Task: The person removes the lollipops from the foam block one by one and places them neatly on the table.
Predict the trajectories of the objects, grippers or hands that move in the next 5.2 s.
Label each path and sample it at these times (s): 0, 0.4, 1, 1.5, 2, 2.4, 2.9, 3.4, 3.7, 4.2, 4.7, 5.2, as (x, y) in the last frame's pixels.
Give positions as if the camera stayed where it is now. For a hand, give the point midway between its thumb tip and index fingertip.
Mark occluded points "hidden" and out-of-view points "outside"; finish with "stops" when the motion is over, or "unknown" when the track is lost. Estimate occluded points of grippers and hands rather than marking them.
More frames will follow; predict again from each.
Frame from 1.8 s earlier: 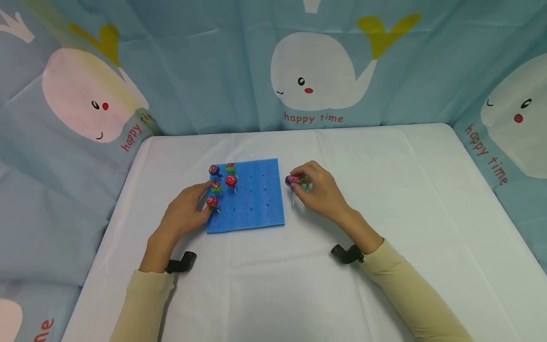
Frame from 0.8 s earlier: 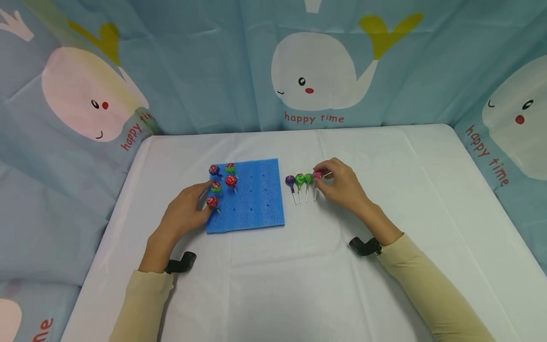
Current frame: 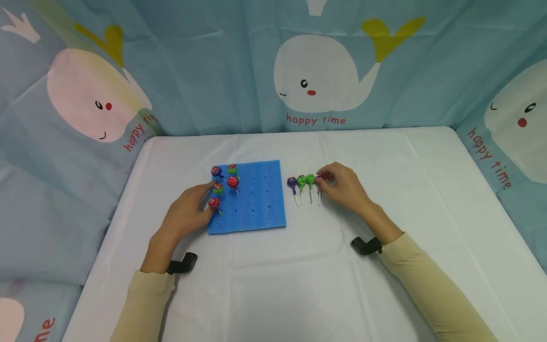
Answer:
right hand: (313, 179) (314, 179) (309, 177) (292, 180) (274, 181) (261, 181) (244, 179) (230, 179) (223, 182) (221, 185) (220, 187) (222, 183)

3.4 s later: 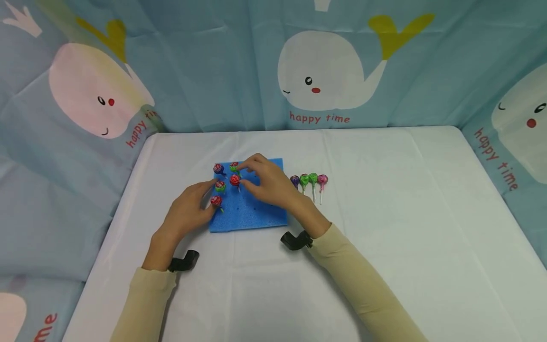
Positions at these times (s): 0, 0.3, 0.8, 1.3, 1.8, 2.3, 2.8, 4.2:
red lollipop with white stick: (234, 180) (234, 180) (234, 180) (233, 183) (234, 179) (234, 177) (252, 175) (326, 175)
right hand: (232, 177) (226, 180) (224, 183) (222, 185) (224, 181) (224, 178) (241, 176) (318, 176)

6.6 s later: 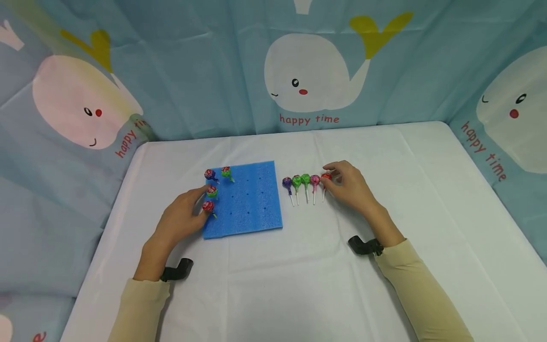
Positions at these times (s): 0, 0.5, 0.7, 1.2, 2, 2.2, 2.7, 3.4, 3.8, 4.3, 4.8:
dark red lollipop with yellow stick: (208, 206) (208, 206) (208, 206) (208, 206) (208, 206) (208, 206) (208, 206) (207, 208) (209, 207) (209, 204) (219, 197)
right hand: (319, 174) (303, 171) (289, 173) (251, 186) (219, 202) (212, 205) (200, 208) (196, 213) (198, 212) (198, 209) (207, 200)

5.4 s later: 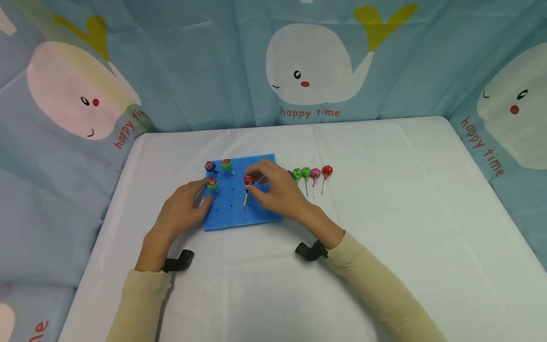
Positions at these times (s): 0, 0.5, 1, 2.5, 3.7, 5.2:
dark red lollipop with yellow stick: (249, 180) (280, 169) (301, 166) (335, 163) (335, 167) (335, 169)
right hand: (239, 182) (272, 171) (294, 168) (331, 163) (331, 167) (334, 170)

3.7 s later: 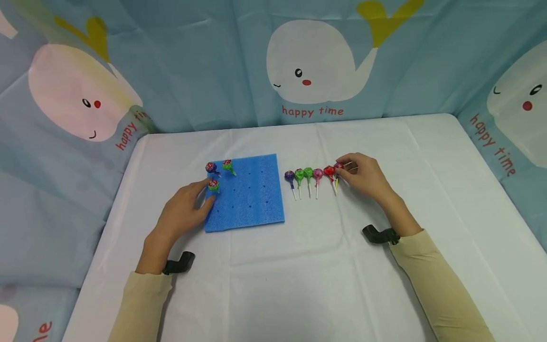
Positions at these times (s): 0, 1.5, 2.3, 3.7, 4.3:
right hand: (334, 167) (337, 170) (332, 164) (263, 167) (236, 165)

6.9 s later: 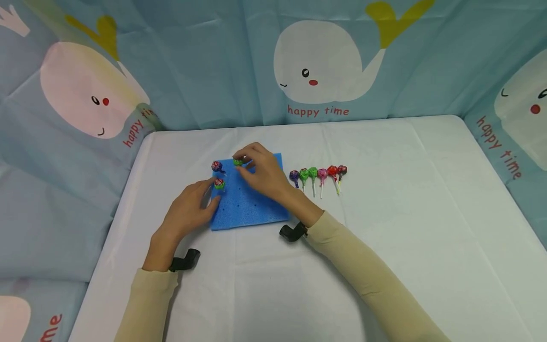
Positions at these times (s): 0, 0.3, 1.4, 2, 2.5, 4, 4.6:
green and red lollipop: (238, 161) (243, 164) (296, 162) (317, 164) (335, 165) (353, 169) (351, 170)
right hand: (229, 163) (234, 165) (289, 163) (311, 167) (331, 166) (349, 170) (347, 170)

